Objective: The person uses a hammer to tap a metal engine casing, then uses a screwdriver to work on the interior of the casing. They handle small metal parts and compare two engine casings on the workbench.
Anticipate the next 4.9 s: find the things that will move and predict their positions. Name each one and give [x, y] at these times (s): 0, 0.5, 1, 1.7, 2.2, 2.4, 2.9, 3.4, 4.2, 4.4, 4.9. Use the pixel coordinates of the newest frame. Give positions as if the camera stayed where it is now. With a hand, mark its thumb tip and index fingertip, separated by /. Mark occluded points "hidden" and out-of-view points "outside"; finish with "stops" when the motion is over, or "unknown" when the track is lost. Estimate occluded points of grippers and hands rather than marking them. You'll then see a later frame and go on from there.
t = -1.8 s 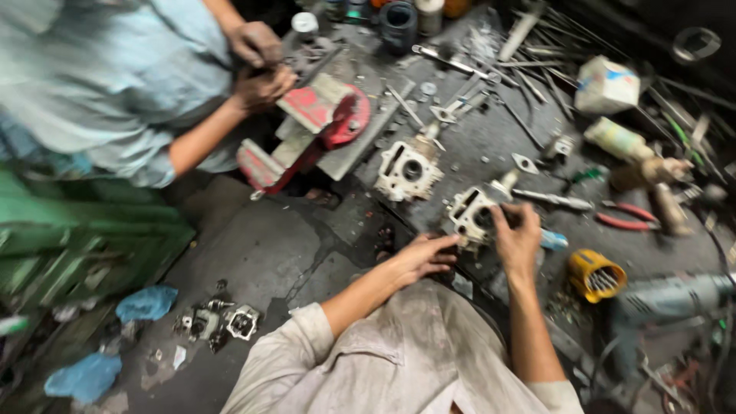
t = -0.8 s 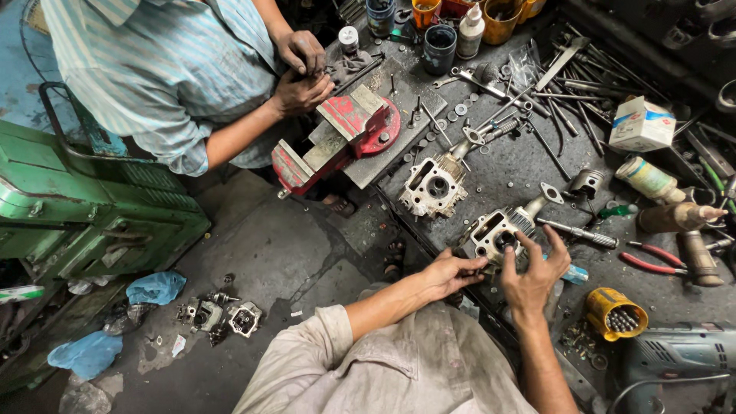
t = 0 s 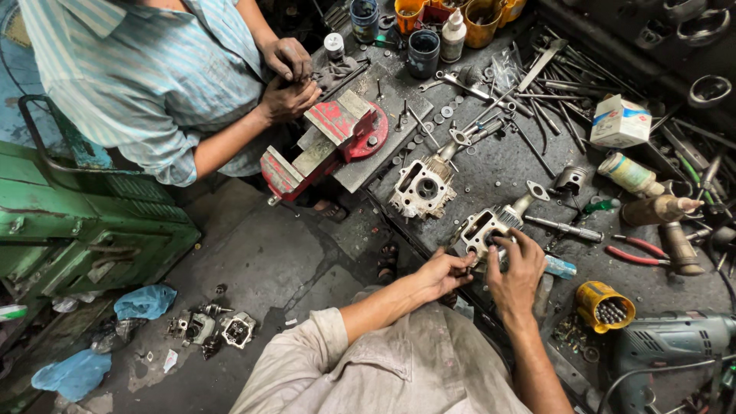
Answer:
thin metal pin: hidden hidden hidden hidden hidden hidden [692, 215] [479, 258] [476, 269] [485, 272] [488, 263]
left hand: [467, 259]/[463, 248] [472, 257]/[473, 254] [469, 260]/[470, 257] [464, 264]/[462, 255] [465, 264]/[462, 256] [467, 263]/[467, 262] [468, 262]/[469, 264] [453, 267]/[455, 249] [392, 76]/[390, 68] [392, 93]/[387, 76] [426, 97]/[420, 92]
right hand: [490, 250]/[496, 242] [484, 252]/[495, 244] [490, 251]/[498, 241] [491, 253]/[498, 245] [491, 252]/[498, 245] [493, 252]/[500, 242] [705, 205]/[675, 197] [494, 256]/[494, 245] [482, 275]/[482, 257] [497, 279]/[496, 265] [492, 271]/[494, 257]

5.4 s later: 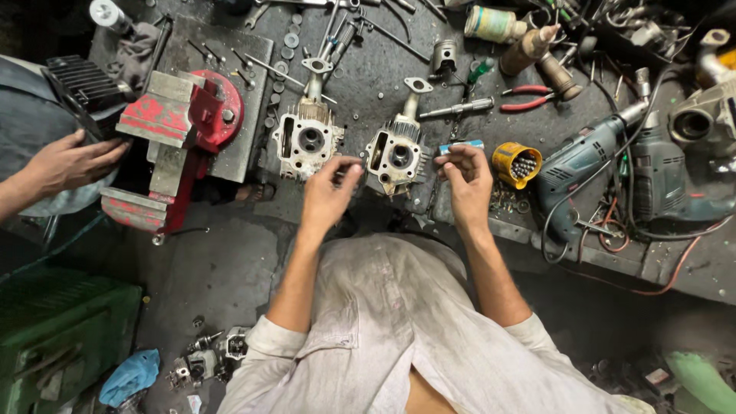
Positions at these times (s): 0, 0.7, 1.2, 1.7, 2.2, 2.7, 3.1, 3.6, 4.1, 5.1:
metal engine casing with curved intake pipe: [397, 154] [397, 156] [396, 156] [396, 157] [394, 159] [391, 154] [391, 158] [392, 158] [395, 154] [396, 173]
thin metal pin: [443, 164] [431, 181] hidden hidden hidden hidden hidden hidden hidden hidden
left hand: [359, 169]/[355, 159] [377, 171]/[364, 145] [377, 169]/[366, 145] [364, 162]/[359, 144] [389, 170]/[385, 153] [395, 180]/[394, 166] [387, 137]/[377, 137] [377, 149]/[369, 141] [406, 156]/[387, 137] [367, 161]/[388, 164]
right hand: [447, 163]/[451, 150] [438, 180]/[442, 166] [422, 176]/[430, 160] [445, 176]/[445, 168] [438, 175]/[443, 158] [428, 161]/[433, 145] [423, 158]/[425, 143] [441, 163]/[442, 152] [440, 159]/[440, 149] [412, 174]/[417, 148]

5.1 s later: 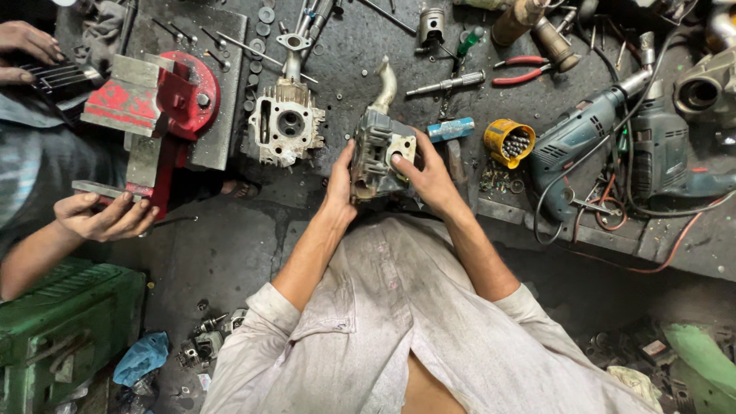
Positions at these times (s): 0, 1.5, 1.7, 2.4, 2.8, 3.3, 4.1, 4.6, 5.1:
metal engine casing with curved intake pipe: [382, 155] [368, 128] [369, 128] [369, 133] [366, 130] [366, 130] [374, 133] stops
thick steel punch tool: [446, 84] [446, 84] [446, 84] [446, 84] [446, 84] [446, 84] [446, 84] [452, 86] [504, 62]
left hand: [351, 143]/[374, 146] [378, 177]/[366, 113] [377, 177]/[366, 113] [378, 181]/[368, 114] [375, 180]/[368, 117] [371, 181]/[367, 118] [372, 177]/[370, 113] stops
right hand: [396, 156]/[403, 128] [386, 143]/[390, 125] [388, 144]/[391, 121] [390, 147]/[394, 129] [388, 144]/[390, 134] [385, 150]/[381, 132] [438, 125]/[436, 98] [472, 90]/[462, 80] [524, 67]/[523, 60]

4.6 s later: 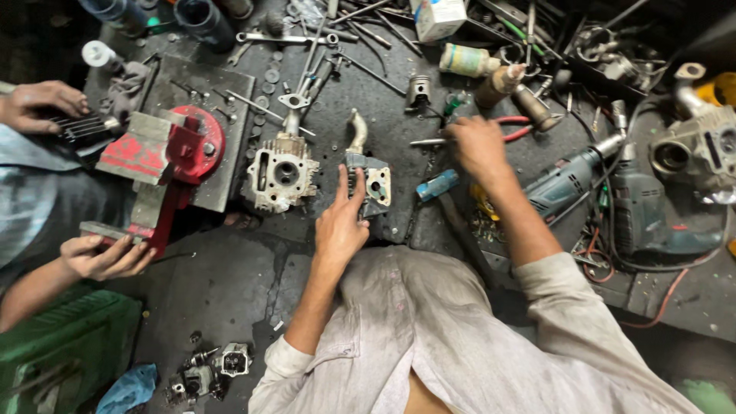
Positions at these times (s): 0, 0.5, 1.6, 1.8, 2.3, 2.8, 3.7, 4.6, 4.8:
thick steel punch tool: [443, 140] [489, 123] stops
left hand: [364, 225]/[361, 167] [366, 227]/[361, 164] [384, 158]/[387, 148] [380, 150]/[385, 140] [374, 144]/[368, 122] [370, 139]/[372, 125] stops
right hand: [461, 145]/[452, 135] [506, 128]/[506, 123] [391, 201]/[389, 185] [379, 203]/[382, 187] [376, 201]/[373, 180] [370, 209]/[370, 188] [370, 206]/[368, 189] stops

